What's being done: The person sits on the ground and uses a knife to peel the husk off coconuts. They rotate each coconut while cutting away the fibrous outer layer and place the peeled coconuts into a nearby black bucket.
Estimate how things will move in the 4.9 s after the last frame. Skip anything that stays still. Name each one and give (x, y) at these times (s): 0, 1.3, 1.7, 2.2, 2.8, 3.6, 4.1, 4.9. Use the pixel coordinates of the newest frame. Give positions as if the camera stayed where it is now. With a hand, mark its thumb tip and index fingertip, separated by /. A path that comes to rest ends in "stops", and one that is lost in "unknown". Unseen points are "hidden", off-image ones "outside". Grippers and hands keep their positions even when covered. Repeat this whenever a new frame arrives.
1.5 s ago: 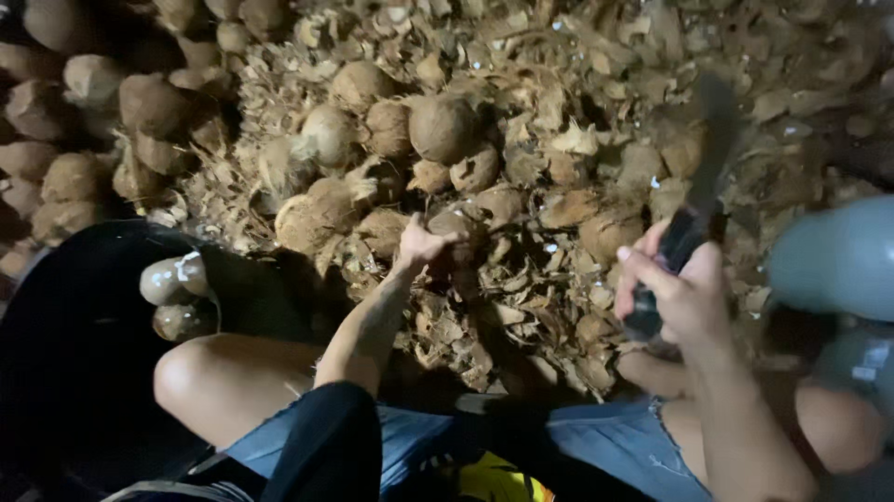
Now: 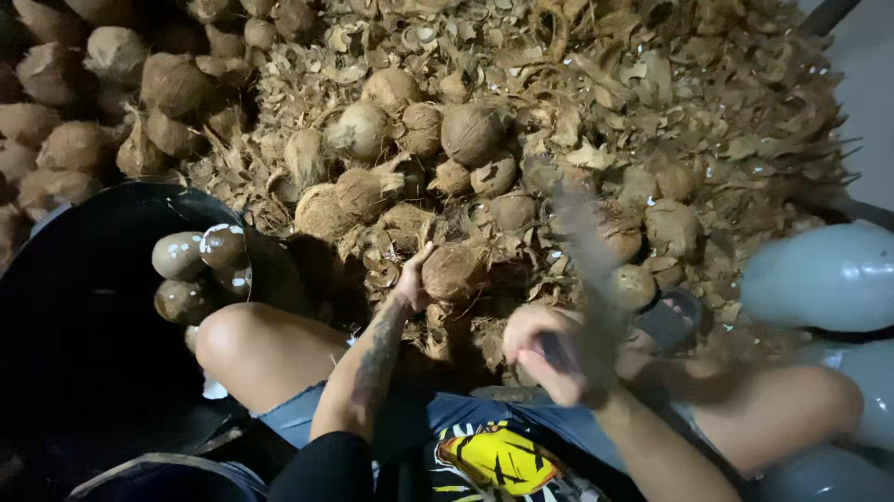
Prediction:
coconut: (454, 272) (447, 272) (435, 262) (472, 287) (474, 278) (449, 261) (444, 251) (429, 261)
large knife with black handle: (584, 300) (499, 305) (508, 261) hidden hidden (523, 310) (523, 310) (536, 265)
large piece of coconut husk: hidden hidden hidden (484, 294) (529, 255) (655, 74) (544, 93) (544, 93)
left hand: (432, 246)/(457, 254) (419, 242)/(445, 256) (425, 273)/(418, 232) (463, 270)/(473, 278) (458, 270)/(496, 236) (422, 250)/(455, 243) (411, 237)/(447, 232) (408, 238)/(433, 242)
right hand: (516, 356)/(521, 366) (498, 331)/(499, 331) (506, 298)/(524, 278) (498, 254)/(498, 269) (540, 211)/(523, 243) (742, 86)/(711, 54) (542, 185)/(536, 190) (511, 324)/(514, 323)

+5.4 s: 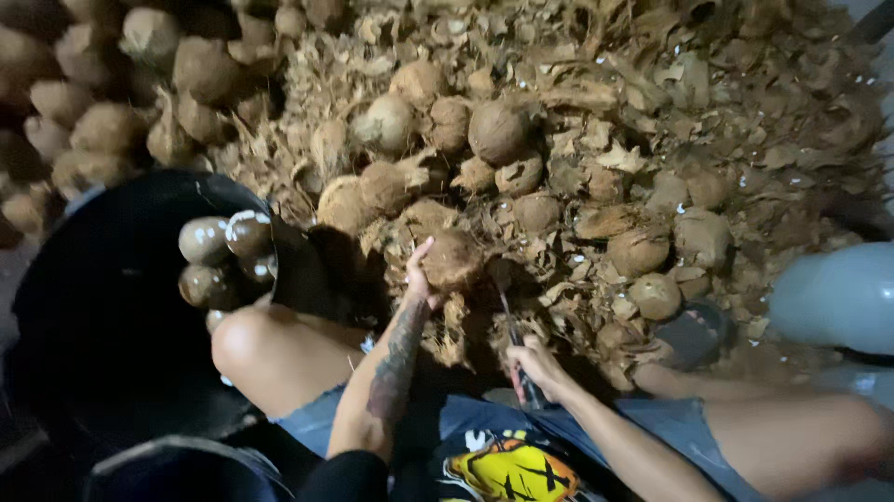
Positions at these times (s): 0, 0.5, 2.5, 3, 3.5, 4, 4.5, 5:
coconut: (453, 259) (448, 259) (471, 278) (456, 266) (461, 270) (455, 265) (458, 267) (455, 273)
large knife with black handle: (511, 328) (494, 318) (512, 288) (532, 327) (509, 322) (502, 310) (530, 299) (624, 437)
left hand: (434, 238)/(454, 242) (435, 240)/(454, 243) (458, 253)/(476, 245) (419, 241)/(441, 245) (440, 247)/(461, 248) (441, 244)/(458, 247) (441, 248)/(458, 255) (446, 252)/(462, 251)
right hand: (506, 370)/(511, 385) (502, 375)/(511, 390) (523, 357)/(537, 380) (511, 371)/(519, 392) (513, 375)/(523, 389) (508, 359)/(513, 348) (513, 352)/(515, 365) (527, 357)/(535, 370)

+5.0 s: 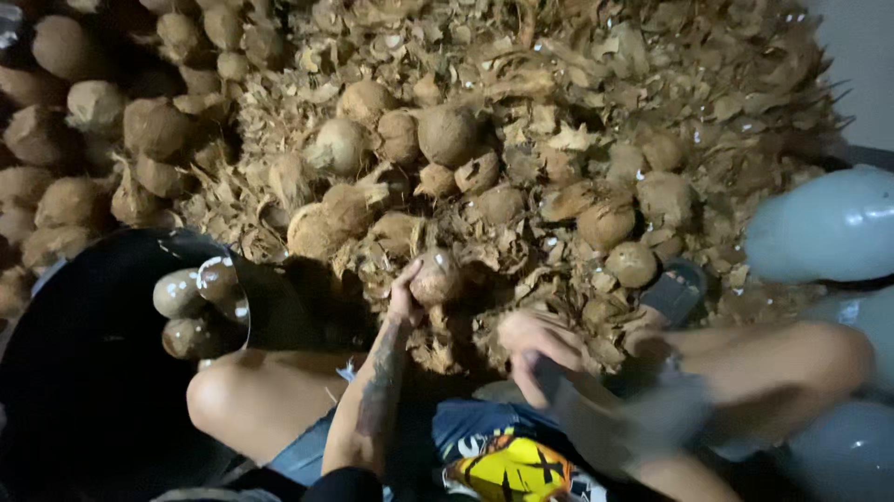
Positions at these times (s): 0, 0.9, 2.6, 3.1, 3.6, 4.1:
large knife with black handle: (608, 411) (507, 291) (485, 299) (499, 309) (472, 309) (554, 410)
left hand: (421, 259)/(439, 255) (398, 253)/(423, 251) (413, 254)/(437, 256) (409, 255)/(430, 257) (402, 258)/(429, 256) (403, 261)/(427, 259)
right hand: (504, 348)/(514, 361) (501, 337)/(517, 366) (502, 352)/(513, 365) (497, 351)/(509, 362) (497, 354)/(499, 374) (490, 364)/(505, 371)

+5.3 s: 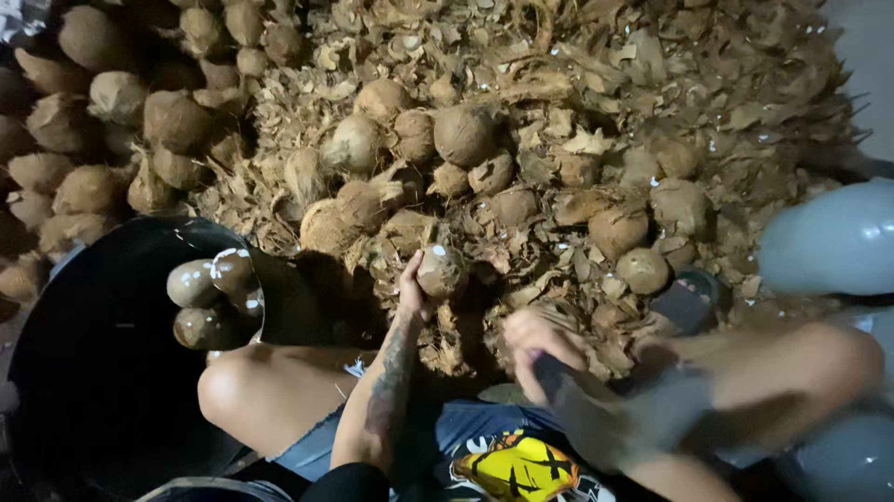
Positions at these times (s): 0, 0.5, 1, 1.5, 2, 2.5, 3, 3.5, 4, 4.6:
coconut: (441, 271) (437, 260) (435, 267) (439, 262) (442, 251) (441, 270) (441, 270) (436, 267) (439, 283) (444, 271)
large knife with black handle: (608, 411) (574, 315) (532, 283) (511, 303) (513, 302) (505, 328) (490, 319) (508, 293) (605, 425) (500, 293)
left hand: (422, 249)/(443, 250) (412, 244)/(432, 243) (409, 243)/(435, 244) (408, 245)/(430, 247) (412, 238)/(413, 246) (420, 251)/(431, 252) (423, 255)/(441, 251) (416, 253)/(437, 254) (419, 257)/(444, 259) (426, 250)/(449, 256)
right hand: (498, 349)/(511, 353) (511, 382)/(527, 327) (511, 343)/(521, 367) (512, 353)/(528, 367) (502, 359)/(520, 389) (497, 358)/(500, 387) (499, 359)/(508, 367) (559, 337)/(536, 337) (518, 366)/(522, 368) (504, 366)/(511, 364)

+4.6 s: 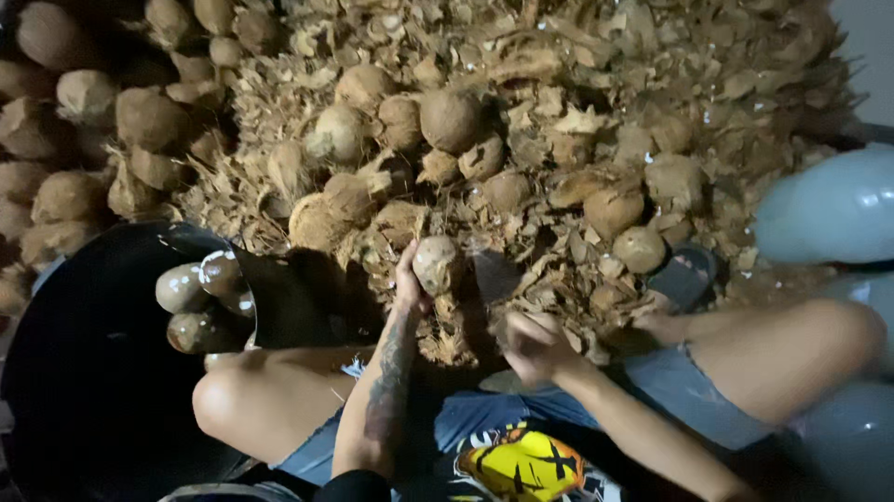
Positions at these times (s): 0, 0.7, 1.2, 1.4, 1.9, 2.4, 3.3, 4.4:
large knife with black handle: (494, 283) (490, 321) (559, 387) (503, 315) (508, 284) (619, 413) (503, 285) (507, 307)
left hand: (417, 243)/(441, 247) (422, 252)/(443, 253) (406, 244)/(430, 242) (402, 241)/(430, 237) (422, 241)/(442, 238) (420, 245)/(443, 246) (414, 246)/(439, 243) (397, 248)/(422, 241)
right hand: (503, 357)/(510, 355) (506, 374)/(518, 383) (510, 384)/(517, 393) (509, 366)/(519, 390) (509, 348)/(515, 362) (509, 360)/(514, 352) (514, 348)/(526, 368) (508, 357)/(511, 363)

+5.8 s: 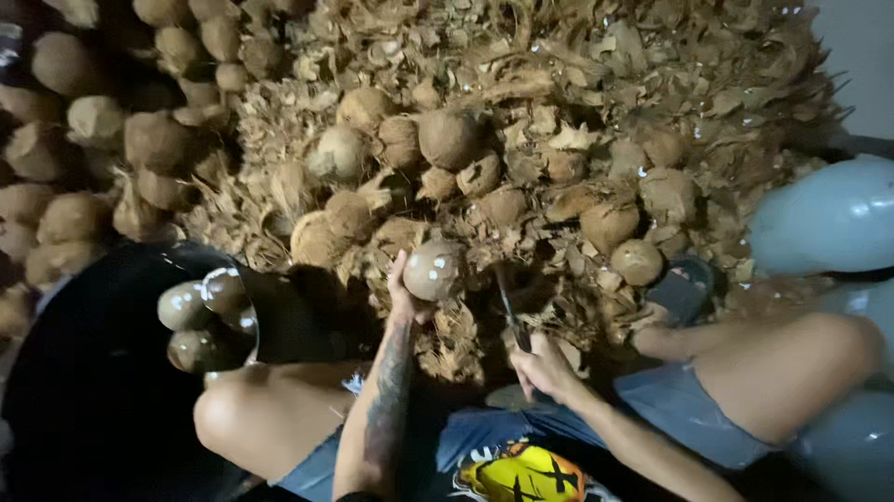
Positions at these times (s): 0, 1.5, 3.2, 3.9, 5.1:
coconut: (434, 271) (429, 278) (448, 287) (442, 290) (427, 273)
large knife with black handle: (513, 314) (513, 326) (497, 324) (509, 329) (461, 313)
left hand: (402, 253)/(430, 251) (410, 260)/(428, 257) (428, 267)/(444, 263) (416, 265)/(440, 262) (405, 254)/(430, 249)
right hand: (508, 370)/(521, 398) (510, 356)/(513, 357) (503, 367)/(519, 378) (508, 375)/(522, 400) (500, 377)/(510, 369)

